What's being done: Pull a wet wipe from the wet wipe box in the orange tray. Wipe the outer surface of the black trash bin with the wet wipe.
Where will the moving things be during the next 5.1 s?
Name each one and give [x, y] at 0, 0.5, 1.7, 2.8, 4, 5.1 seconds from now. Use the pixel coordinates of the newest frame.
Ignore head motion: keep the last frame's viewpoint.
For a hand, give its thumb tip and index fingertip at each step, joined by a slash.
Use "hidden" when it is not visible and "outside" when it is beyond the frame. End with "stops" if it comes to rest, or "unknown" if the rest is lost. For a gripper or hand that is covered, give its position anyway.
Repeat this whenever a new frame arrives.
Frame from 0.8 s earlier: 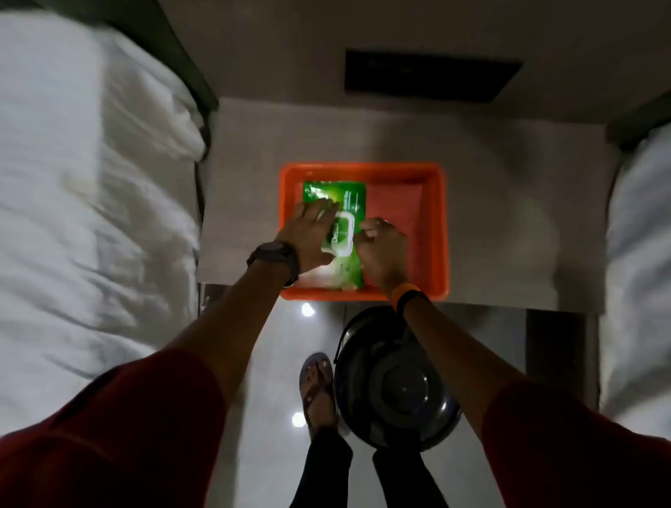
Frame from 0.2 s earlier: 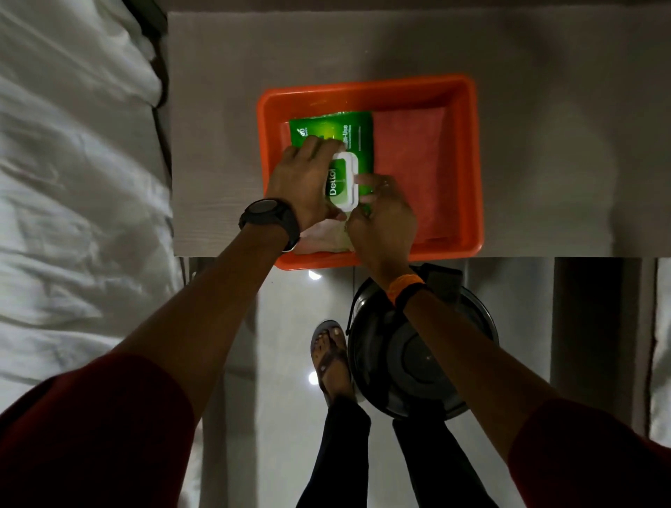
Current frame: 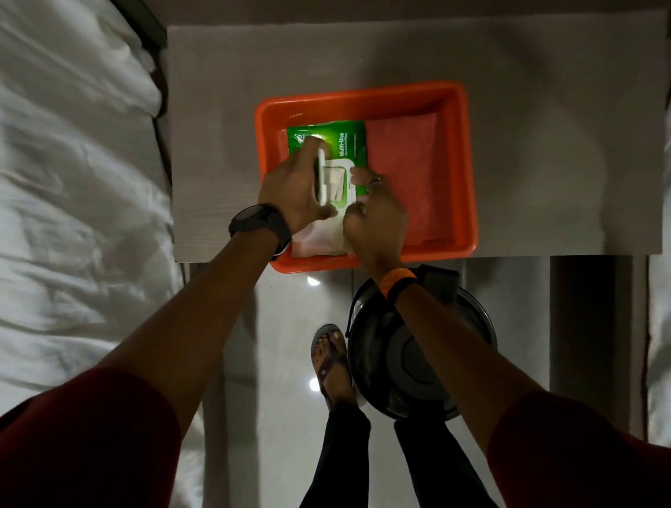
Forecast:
green wet wipe pack with white flip lid: [328, 188] [327, 186] [297, 176] stops
white wet wipe: [335, 184] [332, 185] [551, 341] [531, 299] [426, 345] [452, 302]
black lidded trash bin: [420, 349] [420, 349] [420, 349] [420, 350] [406, 359] [400, 345]
left hand: [339, 215]/[322, 157] [321, 216]/[314, 154] [540, 337]/[545, 323] [481, 350]/[477, 312] [388, 378]/[428, 365] [384, 292]/[388, 294]
right hand: [354, 209]/[351, 176] [356, 178]/[350, 173] [569, 329]/[555, 316] [533, 311]/[535, 310] [436, 377]/[428, 347] [457, 314]/[450, 302]

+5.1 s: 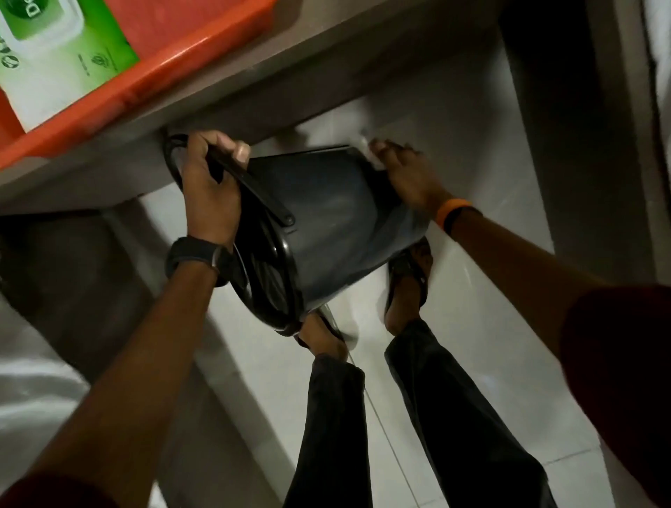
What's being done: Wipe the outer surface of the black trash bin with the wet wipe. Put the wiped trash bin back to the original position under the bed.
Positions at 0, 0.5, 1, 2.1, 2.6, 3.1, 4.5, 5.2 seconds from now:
white wet wipe: [369, 149] [419, 189] [367, 220] [401, 174] [393, 173] [392, 181] hidden [428, 304]
black lidded trash bin: [315, 230] [342, 246] [322, 255] [319, 219] [318, 216] [323, 218] [343, 200] [311, 222]
left hand: [242, 159]/[239, 155] [281, 128]/[283, 147] [256, 128]/[262, 136] [382, 207]/[328, 132] [358, 227]/[286, 146] [363, 206]/[283, 140] [402, 289]/[407, 212] [334, 304]/[321, 231]
right hand: [378, 160]/[371, 153] [421, 200]/[421, 187] [395, 233]/[387, 211] [403, 188]/[388, 184] [396, 194]/[393, 178] [392, 215]/[391, 190] [420, 243]/[420, 257] [458, 301]/[440, 296]

